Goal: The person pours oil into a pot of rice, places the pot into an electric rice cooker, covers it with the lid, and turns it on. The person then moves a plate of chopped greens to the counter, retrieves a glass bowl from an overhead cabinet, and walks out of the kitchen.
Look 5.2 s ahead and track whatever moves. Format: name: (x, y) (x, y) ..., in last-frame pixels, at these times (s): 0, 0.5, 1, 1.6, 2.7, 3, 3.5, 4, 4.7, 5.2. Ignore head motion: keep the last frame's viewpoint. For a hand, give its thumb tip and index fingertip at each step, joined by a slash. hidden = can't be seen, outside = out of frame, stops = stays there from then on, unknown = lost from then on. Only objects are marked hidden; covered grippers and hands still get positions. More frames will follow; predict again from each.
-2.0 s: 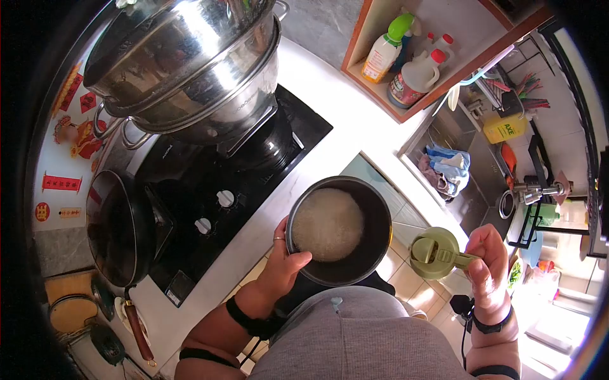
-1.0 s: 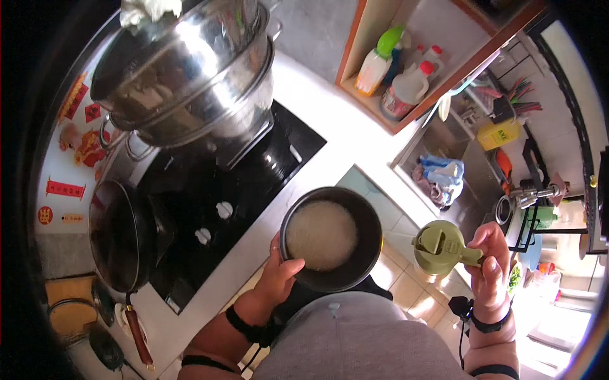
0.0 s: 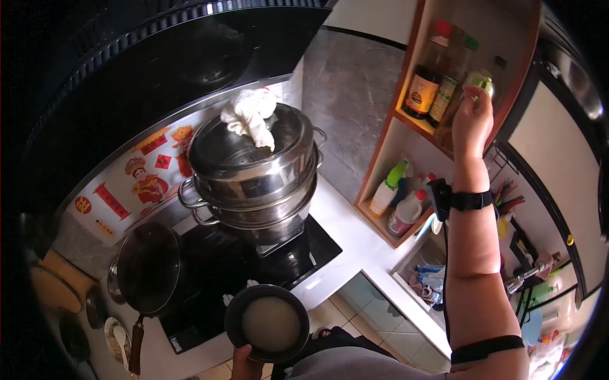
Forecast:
black inner pot with rice: (267, 323) (245, 325) (239, 354) outside hidden hidden hidden hidden hidden hidden
dark green rice cooker lid: (95, 307) (95, 307) (95, 307) (95, 307) (95, 307) (95, 307) (95, 307) (95, 307) (96, 308) (123, 298)
left hand: (248, 345)/(256, 331) (227, 354)/(228, 331) outside/(226, 362) outside unknown
right hand: (471, 96)/(467, 91) (474, 96)/(473, 87) (449, 107)/(467, 98) outside unknown

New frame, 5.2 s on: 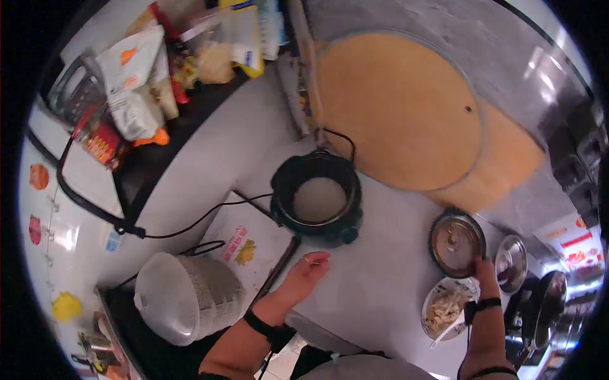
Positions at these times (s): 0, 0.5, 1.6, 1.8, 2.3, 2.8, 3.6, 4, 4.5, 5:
dark green rice cooker lid: (457, 244) (451, 245) (374, 270) (368, 273) (316, 329) (301, 366) (297, 361) (286, 226) (300, 196) (293, 200)
left hand: (326, 266)/(327, 257) (369, 297)/(369, 288) (333, 328)/(344, 315) (308, 344)/(321, 337) (277, 379)/outside (271, 379)/outside outside (285, 379)/(287, 374) (282, 379)/(286, 375) outside/(285, 378)
right hand: (475, 256)/(482, 258) (478, 258)/(477, 254) (407, 282)/(386, 271) (396, 288)/(379, 275) (326, 333)/(320, 328) (304, 373)/(300, 367) (303, 363)/(303, 358) (304, 244)/(300, 238) (310, 198)/(306, 188) (309, 202)/(307, 192)

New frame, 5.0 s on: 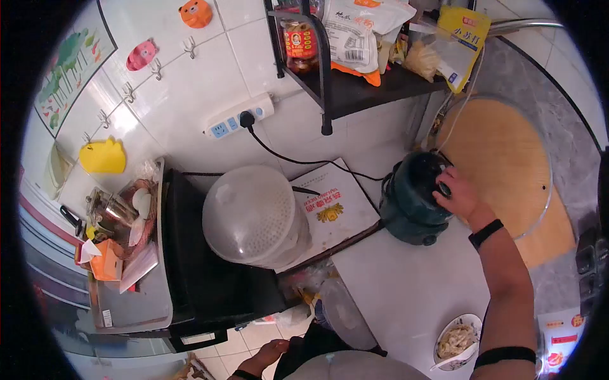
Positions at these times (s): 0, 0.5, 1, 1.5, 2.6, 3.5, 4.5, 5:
left hand: (284, 343)/(288, 343) (285, 346)/(290, 347) (284, 346)/(287, 347) (286, 346)/(287, 345) (264, 350)/(268, 348) (261, 355)/(265, 357) (297, 347)/(298, 344) (316, 344)/(312, 343)
right hand: (438, 192)/(441, 184) (438, 188)/(441, 187) (439, 192)/(442, 185) (436, 196)/(436, 184) (281, 149)/(277, 142) (281, 176)/(274, 167) (424, 247)/(440, 244) (425, 242)/(440, 239)

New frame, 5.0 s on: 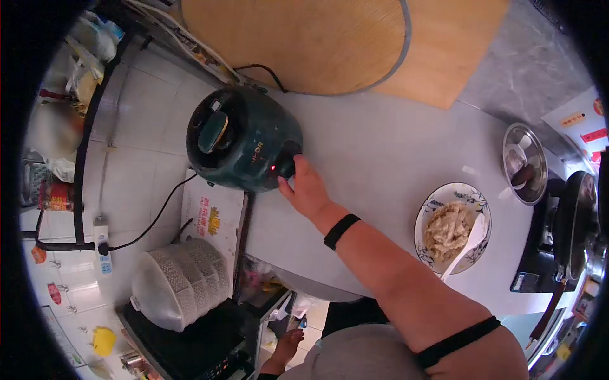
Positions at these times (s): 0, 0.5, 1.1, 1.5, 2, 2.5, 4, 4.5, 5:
patterned bowl of food with white spoon: (452, 228) (452, 228) (452, 228) (452, 228) (452, 228) (452, 228) (453, 227) (450, 187) (453, 181)
left hand: (301, 333)/(302, 331) (300, 336)/(301, 332) (298, 335)/(300, 333) (298, 339)/(300, 333) (295, 336)/(297, 331) (295, 336)/(298, 331) (311, 321)/(313, 316) (361, 320)/(358, 312) (387, 306)/(387, 301)
right hand: (282, 177)/(295, 156) (281, 172)/(296, 167) (282, 173)/(299, 168) (281, 177)/(299, 165) (281, 174)/(296, 165) (280, 175)/(296, 166) (457, 277)/(449, 275) (463, 241)/(458, 235) (477, 306)/(477, 302)

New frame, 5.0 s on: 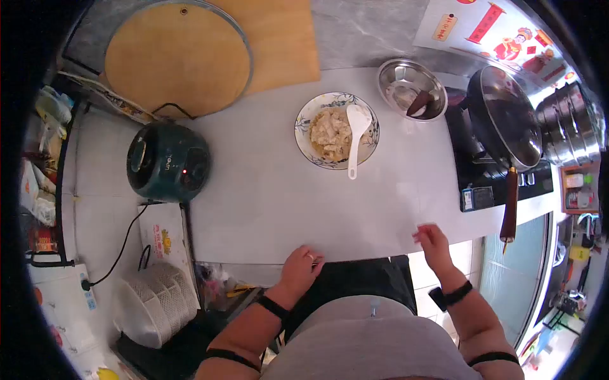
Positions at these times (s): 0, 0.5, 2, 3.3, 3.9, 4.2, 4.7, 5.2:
left hand: (320, 262)/(319, 257) (326, 255)/(325, 253) (257, 283)/(251, 280) (289, 289)/(283, 286) (310, 285)/(308, 285) (335, 280)/(329, 281) (357, 292)/(349, 290) (321, 281)/(314, 284)
right hand: (420, 234)/(419, 230) (421, 308)/(422, 305) (438, 322)/(437, 320) (423, 332)/(422, 330) (418, 340)/(413, 341) (432, 343)/(428, 346) (435, 344)/(432, 344) (429, 321)/(427, 321)

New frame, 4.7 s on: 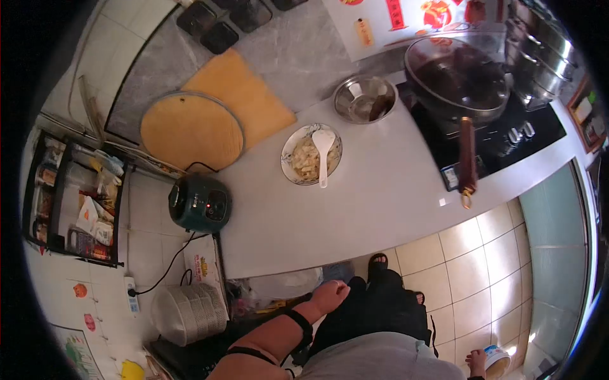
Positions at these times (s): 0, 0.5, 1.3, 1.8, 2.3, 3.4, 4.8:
left hand: (349, 289)/(345, 289) (324, 285)/(320, 290) (327, 288)/(324, 292) (388, 307)/(381, 304) (493, 312)/(489, 304) unknown
right hand: (474, 351)/(472, 352) (456, 323)/(455, 325) (457, 323)/(455, 324) (465, 365)/(463, 363) outside unknown

